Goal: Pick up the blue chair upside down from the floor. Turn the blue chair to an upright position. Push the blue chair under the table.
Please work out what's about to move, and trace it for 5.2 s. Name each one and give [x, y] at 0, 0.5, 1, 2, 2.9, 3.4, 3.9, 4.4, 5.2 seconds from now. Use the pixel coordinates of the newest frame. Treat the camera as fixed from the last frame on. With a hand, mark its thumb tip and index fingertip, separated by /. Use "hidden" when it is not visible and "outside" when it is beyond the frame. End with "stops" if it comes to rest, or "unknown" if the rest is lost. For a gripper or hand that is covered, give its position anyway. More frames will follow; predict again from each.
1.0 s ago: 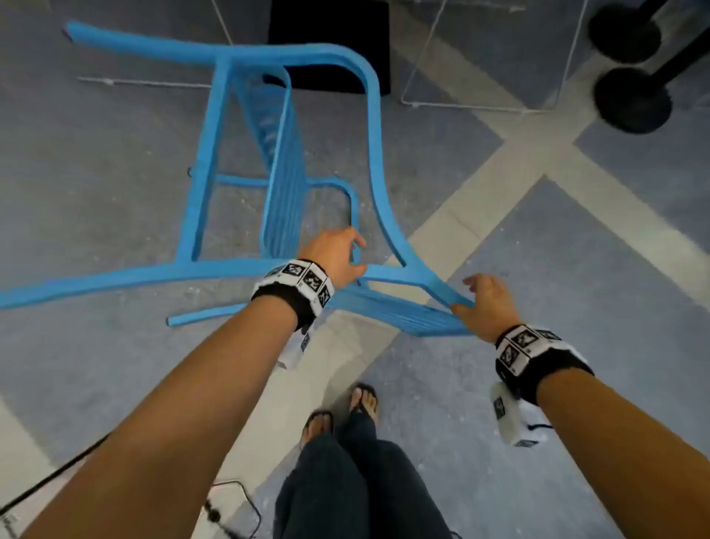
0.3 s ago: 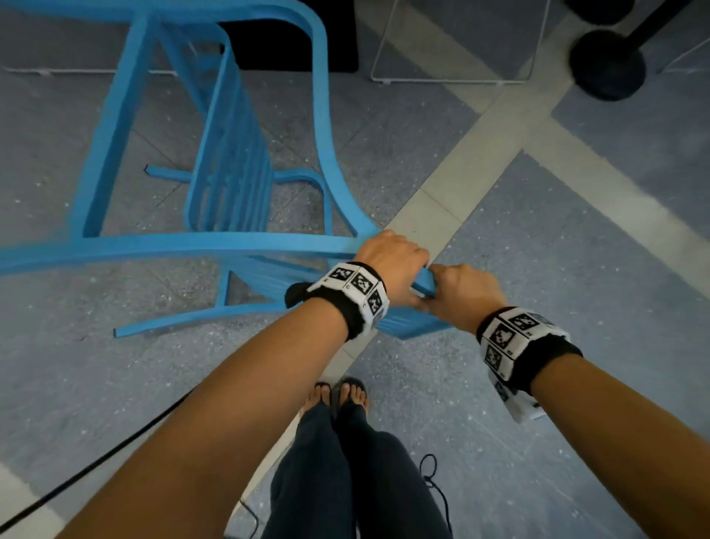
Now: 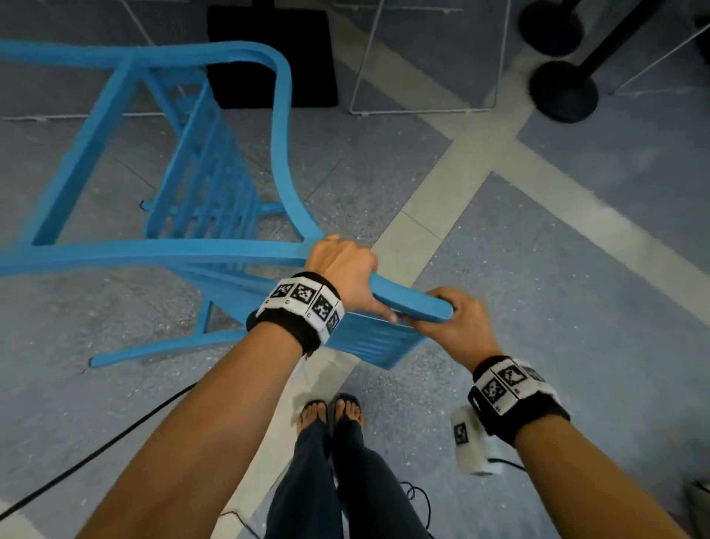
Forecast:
blue slatted armchair: [216, 211] [190, 212] [36, 498] outside outside outside [261, 316] [200, 51] outside
left hand: [397, 318]/[361, 284] [422, 285]/[355, 256] [685, 409]/[335, 385] unknown
right hand: [409, 325]/[417, 310] [398, 300]/[403, 273] [652, 369]/[692, 359] outside outside outside [452, 336]/[457, 357] [361, 90]/[374, 125] outside

